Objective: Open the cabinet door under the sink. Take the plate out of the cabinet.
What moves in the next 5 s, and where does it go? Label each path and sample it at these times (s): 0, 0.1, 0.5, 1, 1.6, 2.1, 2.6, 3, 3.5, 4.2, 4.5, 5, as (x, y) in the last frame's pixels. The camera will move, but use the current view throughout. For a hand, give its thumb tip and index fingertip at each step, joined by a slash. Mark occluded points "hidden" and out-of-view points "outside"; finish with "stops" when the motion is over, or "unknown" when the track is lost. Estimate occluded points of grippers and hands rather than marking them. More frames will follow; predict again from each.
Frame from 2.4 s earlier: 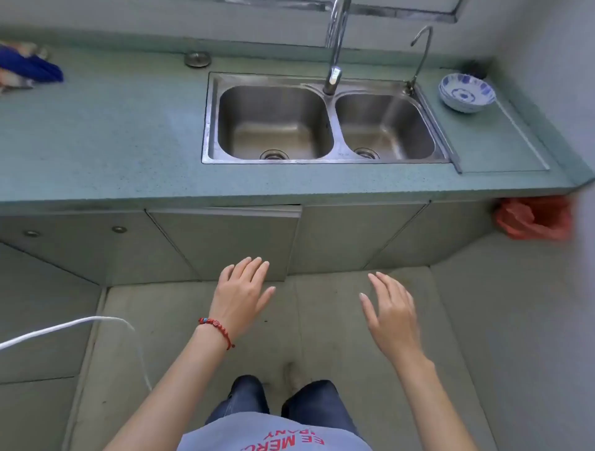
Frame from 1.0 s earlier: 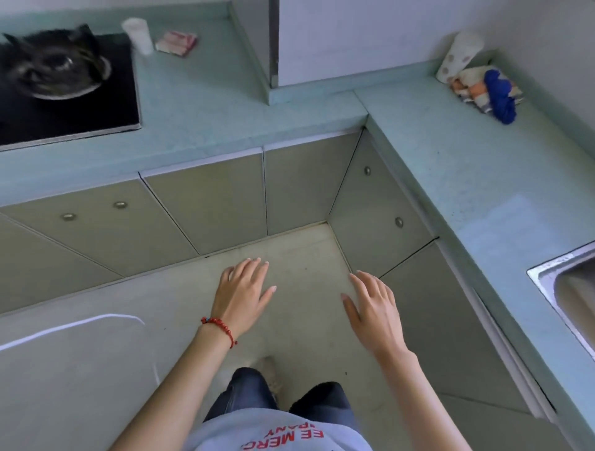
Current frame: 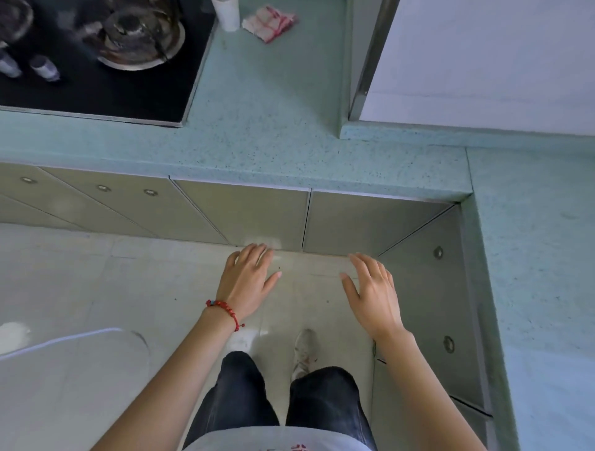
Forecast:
olive-green cabinet door: (253, 214) (253, 214) (253, 214) (253, 214) (244, 213) (234, 222) (230, 232) (227, 239) (215, 248) (205, 252) (200, 256) (165, 253)
olive-green cabinet door: (364, 223) (364, 223) (364, 223) (364, 223) (374, 224) (383, 239) (390, 246) (395, 256) (395, 268) (405, 274) (407, 274) (419, 283)
left hand: (278, 269)/(269, 255) (285, 258)/(275, 245) (294, 228)/(286, 217) (293, 194)/(292, 187) (295, 205)/(290, 197) (285, 224)/(282, 230) (271, 247)/(267, 254) (254, 268)/(248, 271) (221, 291)/(214, 292) (190, 302)/(189, 301) (174, 313)/(173, 305) (179, 303)/(173, 285)
right hand: (344, 273)/(350, 261) (342, 259)/(347, 249) (328, 229)/(334, 221) (329, 196)/(332, 189) (326, 207)/(330, 202) (328, 232)/(336, 237) (343, 262)/(349, 264) (357, 283)/(361, 286) (381, 314)/(390, 321) (414, 334)/(417, 333) (401, 343)/(414, 328) (300, 314)/(308, 296)

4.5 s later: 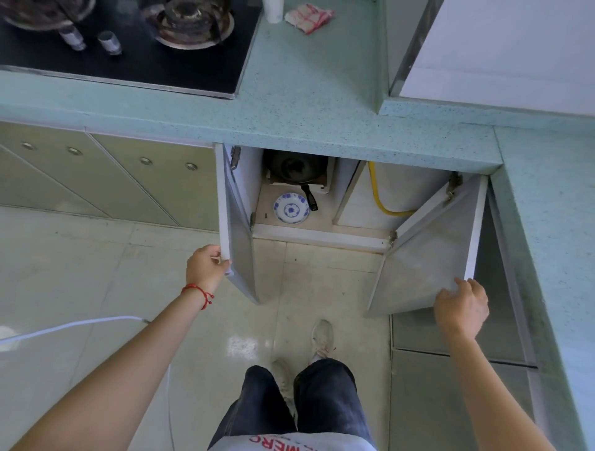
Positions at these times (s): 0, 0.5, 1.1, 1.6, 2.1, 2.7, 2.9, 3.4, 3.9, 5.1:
olive-green cabinet door: (236, 228) (194, 224) stops
olive-green cabinet door: (432, 253) (390, 253) stops
blue and white floral plate: (291, 208) (291, 208) (291, 208) (291, 208) (291, 208) (291, 208) (291, 208) (291, 210) (292, 213) (291, 223)
left hand: (228, 262)/(225, 256) (236, 249)/(228, 236) (269, 227)/(260, 221) (278, 210)/(272, 204) (283, 214)/(277, 210) (286, 218)/(280, 214) (285, 218)/(279, 215) (280, 218)/(280, 216) (283, 221)/(281, 218) (277, 228)/(277, 223)
right hand: (447, 291)/(457, 280) (351, 263)/(357, 249) (326, 226)/(330, 218) (312, 215)/(317, 210) (309, 218)/(312, 213) (304, 223)/(307, 218) (304, 223)/(307, 217) (301, 217)/(306, 211) (302, 221)/(305, 213) (306, 223)/(306, 221)

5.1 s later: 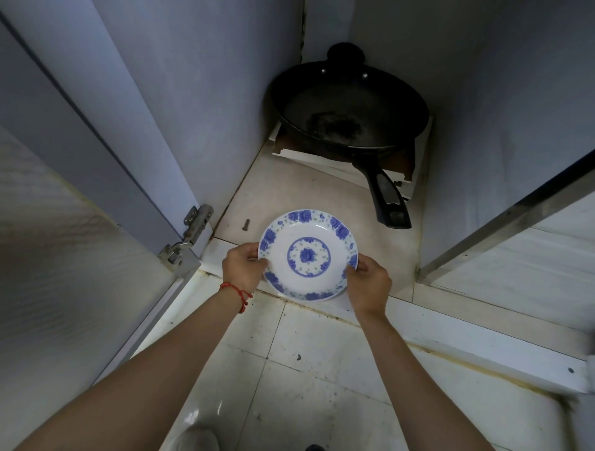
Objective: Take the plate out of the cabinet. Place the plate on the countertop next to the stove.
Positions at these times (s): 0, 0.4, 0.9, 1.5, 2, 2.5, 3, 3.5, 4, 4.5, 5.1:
blue and white floral plate: (308, 255) (295, 259) (272, 240) (309, 172) (312, 175) (341, 215) hidden hidden hidden hidden hidden
left hand: (265, 262)/(268, 249) (245, 266)/(251, 252) (204, 250)/(205, 228) (231, 163)/(234, 139) (222, 164)/(223, 138) (135, 208)/(158, 150) unknown
right hand: (348, 262)/(348, 257) (339, 268)/(340, 263) (336, 254)/(336, 239) (388, 192)/(399, 172) (403, 182)/(416, 160) outside unknown

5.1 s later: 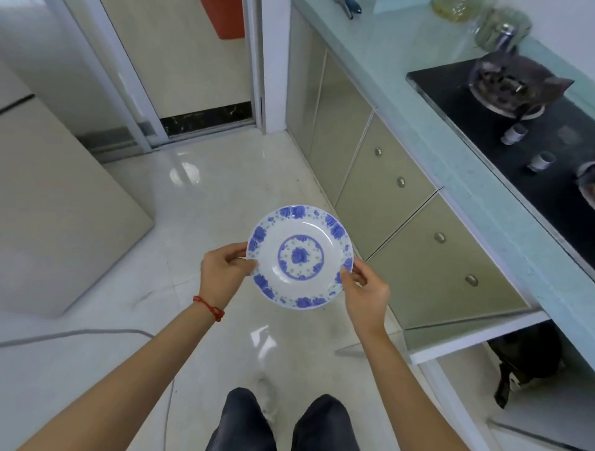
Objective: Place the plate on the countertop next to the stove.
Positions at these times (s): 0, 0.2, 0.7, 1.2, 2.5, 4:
blue and white floral plate: (299, 257) (287, 233) (292, 164) (270, 110) (289, 31) (397, 34)
left hand: (255, 261)/(257, 243) (246, 239)/(246, 225) (256, 173)/(254, 165) (238, 118)/(238, 111) (264, 33)/(266, 28) (377, 30)/(386, 25)
right hand: (343, 267)/(342, 253) (329, 242)/(326, 229) (328, 170)/(324, 162) (300, 116)/(298, 109) (311, 40)/(311, 33) (410, 48)/(414, 46)

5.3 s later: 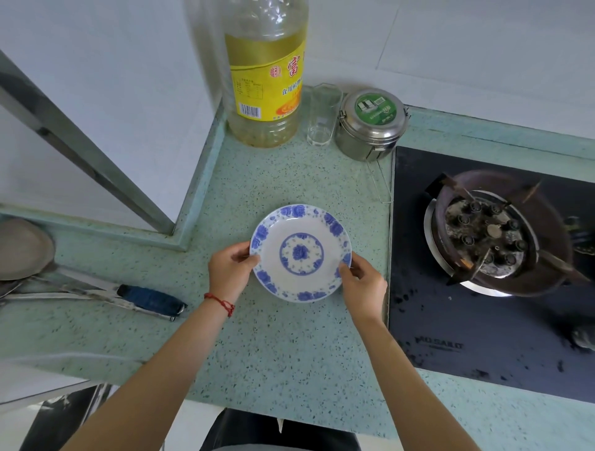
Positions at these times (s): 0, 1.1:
left hand: (258, 258)/(260, 244) (257, 270)/(250, 254)

